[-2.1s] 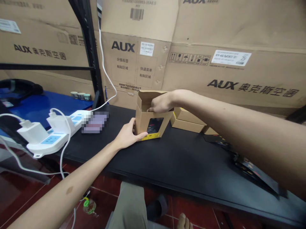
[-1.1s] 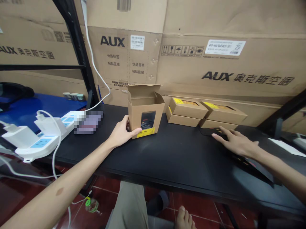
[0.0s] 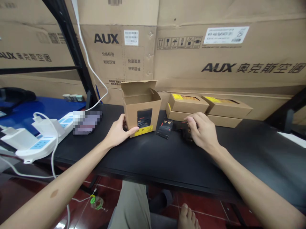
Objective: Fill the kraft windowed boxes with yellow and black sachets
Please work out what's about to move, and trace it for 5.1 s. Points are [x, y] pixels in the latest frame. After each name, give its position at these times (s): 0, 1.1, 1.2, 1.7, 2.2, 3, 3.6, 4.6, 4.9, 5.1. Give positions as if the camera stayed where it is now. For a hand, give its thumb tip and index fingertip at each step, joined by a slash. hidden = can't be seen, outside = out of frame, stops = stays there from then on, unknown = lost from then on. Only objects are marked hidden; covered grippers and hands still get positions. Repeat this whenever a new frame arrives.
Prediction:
black sachet: [165, 128] [167, 130] [165, 130] [168, 126] [169, 127] [176, 110] [140, 99] hidden hidden hidden
right hand: [188, 116]/[184, 121] [161, 140]/[163, 129] [161, 138]/[163, 129] [169, 129]/[170, 132] [169, 130]/[167, 130] [192, 109]/[191, 108] [143, 96]/[145, 99] [130, 103]/[134, 113] [134, 98]/[133, 105] [158, 100]/[155, 103]

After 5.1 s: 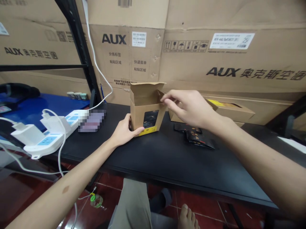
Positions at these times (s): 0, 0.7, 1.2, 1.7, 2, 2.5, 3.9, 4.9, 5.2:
black sachet: [200, 140] [187, 138] [173, 133] [171, 131] [172, 131] [175, 127] [186, 121] [148, 101] [147, 103]
right hand: [165, 102]/[162, 105] [183, 131]/[185, 137] [184, 132]/[184, 136] [179, 140]/[174, 134] [178, 140]/[174, 133] [182, 131]/[177, 129] [193, 119]/[195, 115] [158, 96]/[154, 93] [151, 94]/[154, 96]

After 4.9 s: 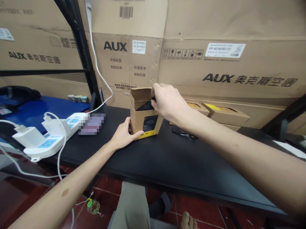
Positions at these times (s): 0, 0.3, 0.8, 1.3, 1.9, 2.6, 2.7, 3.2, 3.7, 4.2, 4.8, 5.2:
black sachet: [184, 132] [184, 132] [184, 132] [184, 132] hidden hidden hidden [179, 128] [175, 130] stops
right hand: [157, 100]/[153, 97] [150, 98]/[153, 100] [144, 103]/[149, 106] [149, 99]/[151, 105] [173, 132]/[180, 128] [182, 127]/[184, 128] [180, 126]/[181, 128] [177, 130]/[176, 127] [177, 128]/[176, 126] [177, 129]/[176, 128] stops

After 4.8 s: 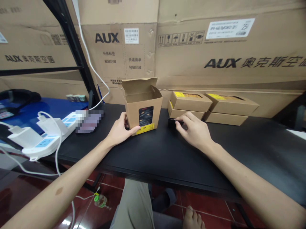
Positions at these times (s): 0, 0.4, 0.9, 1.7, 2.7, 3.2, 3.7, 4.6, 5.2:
black sachet: [175, 124] [175, 124] [174, 124] [143, 73] [136, 99] [146, 98] [146, 98] hidden hidden
left hand: [141, 127]/[131, 117] [140, 128]/[131, 114] [140, 132]/[132, 113] [138, 132]/[133, 114] [140, 131]/[134, 113] [137, 119]/[122, 96] [136, 108]/[127, 92] [133, 96]/[129, 89] [132, 96]/[137, 95]
right hand: [177, 122]/[176, 121] [176, 122]/[175, 122] [176, 122]/[176, 122] [146, 56]/[147, 62] [133, 99]/[142, 108] [156, 84]/[155, 79] [153, 86]/[153, 91] [157, 95]/[149, 92] [158, 102]/[149, 97]

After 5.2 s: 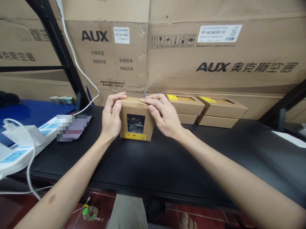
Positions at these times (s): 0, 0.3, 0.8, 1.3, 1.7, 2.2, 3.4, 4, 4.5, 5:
kraft windowed box with black sachets: [136, 120] [136, 119] [140, 117] [144, 116] [145, 121] [145, 114] [152, 112] stops
left hand: [119, 100]/[126, 98] [120, 102]/[126, 101] [137, 117]/[119, 95] [129, 117]/[126, 117] [141, 128]/[135, 121] [138, 119]/[139, 114] [132, 128]/[128, 121] stops
right hand: [149, 106]/[140, 101] [145, 112]/[140, 105] [147, 112]/[146, 99] [155, 114]/[161, 109] [160, 128]/[161, 126] [166, 128]/[164, 131] [167, 134]/[168, 129] stops

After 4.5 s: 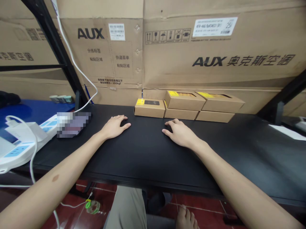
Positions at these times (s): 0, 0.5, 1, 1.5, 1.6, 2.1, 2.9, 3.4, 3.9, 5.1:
kraft windowed box with black sachets: [150, 108] [150, 108] [150, 108] [150, 108] [150, 108] [150, 109] [148, 116] [145, 117] stops
left hand: [130, 124]/[128, 119] [130, 123]/[127, 119] [130, 123]/[127, 119] [130, 123]/[128, 119] [130, 122]/[128, 117] [140, 117]/[140, 107] [137, 118]/[133, 109] [137, 116]/[131, 108] [138, 117]/[134, 111] [138, 116]/[129, 109]
right hand: [164, 129]/[165, 125] [163, 130]/[165, 125] [164, 129]/[165, 125] [164, 130]/[165, 125] [164, 130]/[165, 125] [164, 129]/[165, 124] [169, 115]/[168, 107] [165, 116]/[168, 105] [167, 117]/[171, 102] [160, 120]/[162, 121]

